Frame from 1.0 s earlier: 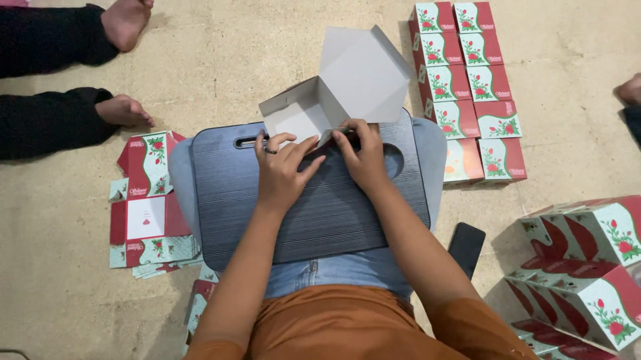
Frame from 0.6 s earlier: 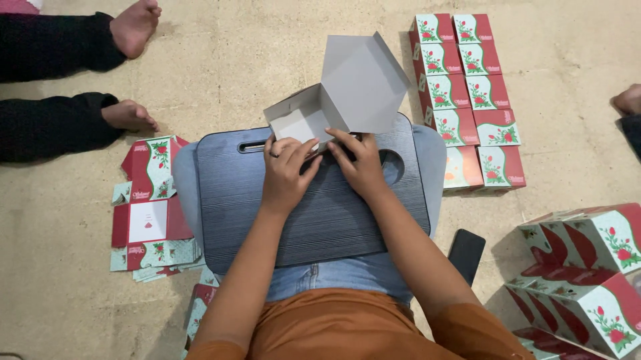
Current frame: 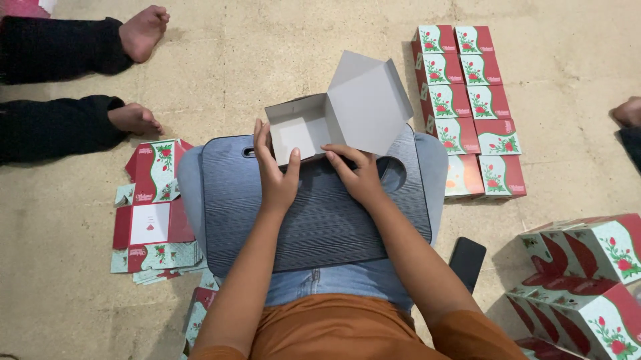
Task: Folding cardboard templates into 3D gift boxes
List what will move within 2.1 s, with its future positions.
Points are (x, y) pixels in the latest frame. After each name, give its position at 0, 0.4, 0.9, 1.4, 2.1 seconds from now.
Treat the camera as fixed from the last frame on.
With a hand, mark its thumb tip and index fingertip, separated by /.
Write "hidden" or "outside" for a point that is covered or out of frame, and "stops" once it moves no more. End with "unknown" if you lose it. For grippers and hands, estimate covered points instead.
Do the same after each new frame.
red and white floral gift box: (325, 120) (321, 120) (319, 120) (310, 125) (302, 130)
left hand: (295, 148)/(268, 124) (302, 149)/(275, 123) (300, 147)/(279, 130) (310, 153)/(282, 122) (317, 167)/(289, 145)
right hand: (326, 153)/(320, 148) (321, 158)/(311, 149) (345, 169)/(336, 169) (315, 169)/(330, 124) (326, 154)/(328, 136)

